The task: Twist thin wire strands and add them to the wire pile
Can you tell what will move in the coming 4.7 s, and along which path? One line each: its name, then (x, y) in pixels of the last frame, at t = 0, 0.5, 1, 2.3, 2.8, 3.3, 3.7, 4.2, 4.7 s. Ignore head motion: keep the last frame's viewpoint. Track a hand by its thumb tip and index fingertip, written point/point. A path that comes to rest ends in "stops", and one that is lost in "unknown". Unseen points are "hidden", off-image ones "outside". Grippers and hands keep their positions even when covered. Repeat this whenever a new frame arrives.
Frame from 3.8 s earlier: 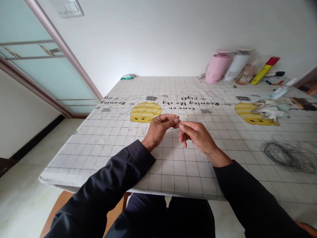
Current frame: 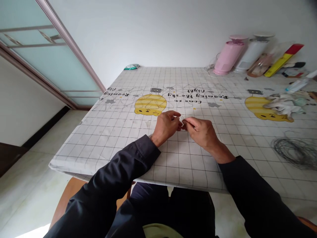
thin wire strand: (182, 119) (183, 114) (186, 112) (191, 111) (191, 110) (192, 106) stops
left hand: (179, 119)/(182, 117) (177, 113)/(177, 113) (179, 116)/(178, 123) (183, 119)/(186, 116) (183, 119)/(183, 122) (184, 113)/(181, 104) (186, 112)/(184, 114) (185, 112)/(185, 114) (186, 113)/(186, 112)
right hand: (186, 122)/(185, 128) (187, 119)/(188, 119) (195, 116)/(190, 113) (201, 111)/(196, 111) (202, 111)/(197, 110) (204, 110)/(199, 110) (200, 112)/(196, 112) stops

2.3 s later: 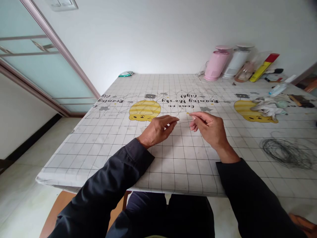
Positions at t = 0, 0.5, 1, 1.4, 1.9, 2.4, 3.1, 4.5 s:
left hand: (177, 125)/(179, 121) (176, 125)/(176, 128) (177, 119)/(173, 110) (178, 118)/(177, 120) (177, 118)/(177, 119) (178, 119)/(178, 117) (176, 117)/(178, 117) (177, 119)/(174, 124)

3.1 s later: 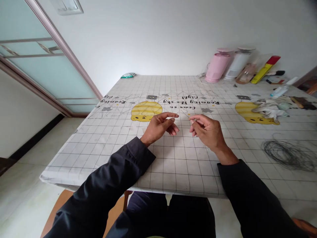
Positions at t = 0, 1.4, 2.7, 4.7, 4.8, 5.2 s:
thin wire strand: (184, 116) (184, 116) (200, 116) (287, 146) (286, 146) hidden
left hand: (178, 118)/(179, 117) (179, 120)/(175, 124) (198, 154)/(187, 158) (194, 150)/(180, 153) stops
right hand: (191, 121)/(188, 122) (193, 120)/(192, 121) (201, 115)/(202, 117) (289, 138)/(288, 135) (292, 139)/(289, 135) (308, 128)/(309, 130)

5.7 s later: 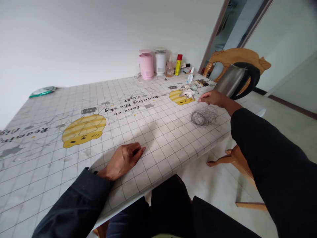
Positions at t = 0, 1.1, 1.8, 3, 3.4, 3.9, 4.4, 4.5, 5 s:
thin wire strand: hidden (202, 110) (156, 101) (123, 129) (125, 128) (122, 128) stops
left hand: (144, 149)/(136, 157) (145, 149)/(138, 157) (135, 134)/(134, 132) (124, 130)/(127, 135) (123, 132)/(127, 132) (119, 134)/(124, 131) (119, 134)/(122, 133) (120, 134)/(123, 133) (120, 134)/(124, 130)
right hand: (199, 101)/(200, 101) (208, 105)/(208, 107) (161, 96)/(161, 99) (126, 127)/(121, 130) (128, 125)/(124, 127) (126, 127)/(120, 129) (127, 129)/(118, 133) stops

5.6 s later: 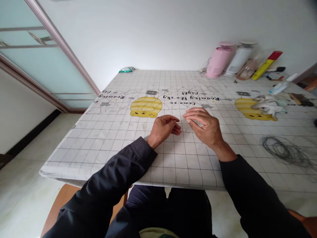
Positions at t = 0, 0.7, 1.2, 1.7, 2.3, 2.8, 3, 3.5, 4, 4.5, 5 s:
thin wire strand: (182, 120) (183, 116) (184, 117) (186, 118) (185, 118) (183, 110) (181, 115) (186, 119) (186, 119) (187, 121) (189, 119)
left hand: (176, 123)/(180, 122) (177, 117)/(178, 120) (177, 123)/(178, 129) (180, 127)/(181, 124) (178, 124)/(177, 130) (178, 117)/(175, 105) (176, 116)/(178, 113) (178, 125)/(184, 120) (181, 121)/(185, 122) (182, 127)/(186, 127) (188, 122)/(185, 124)
right hand: (189, 120)/(182, 121) (191, 115)/(188, 120) (190, 113)/(191, 119) (189, 115)/(190, 120) (190, 113)/(190, 120) (187, 118)/(188, 124) (187, 121)/(187, 127) (189, 120)/(188, 126) (191, 117)/(190, 124) (190, 119)/(192, 128) (194, 115)/(196, 125)

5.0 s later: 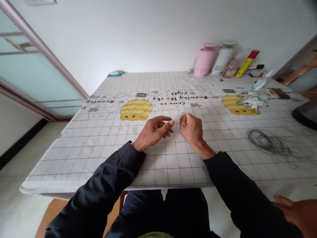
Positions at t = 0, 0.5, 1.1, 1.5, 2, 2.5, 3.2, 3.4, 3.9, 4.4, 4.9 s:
thin wire strand: (178, 119) (180, 125) (173, 121) (177, 118) (177, 118) (178, 120) (176, 116) stops
left hand: (175, 122)/(174, 125) (179, 125)/(178, 132) (169, 127)/(166, 134) (173, 124)/(169, 132) (175, 122)/(170, 130) (175, 124)/(177, 122) (171, 118)/(172, 120) (169, 117)/(169, 119) (171, 119)/(169, 122) (173, 119)/(171, 122) (171, 119)/(171, 120)
right hand: (182, 115)/(185, 125) (189, 110)/(186, 120) (179, 120)/(178, 125) (186, 116)/(185, 120) (183, 119)/(183, 121) (181, 117)/(180, 120) (181, 118)/(181, 119) (179, 119)/(180, 121) (181, 120)/(180, 120) (181, 119)/(178, 117) (181, 119)/(178, 120)

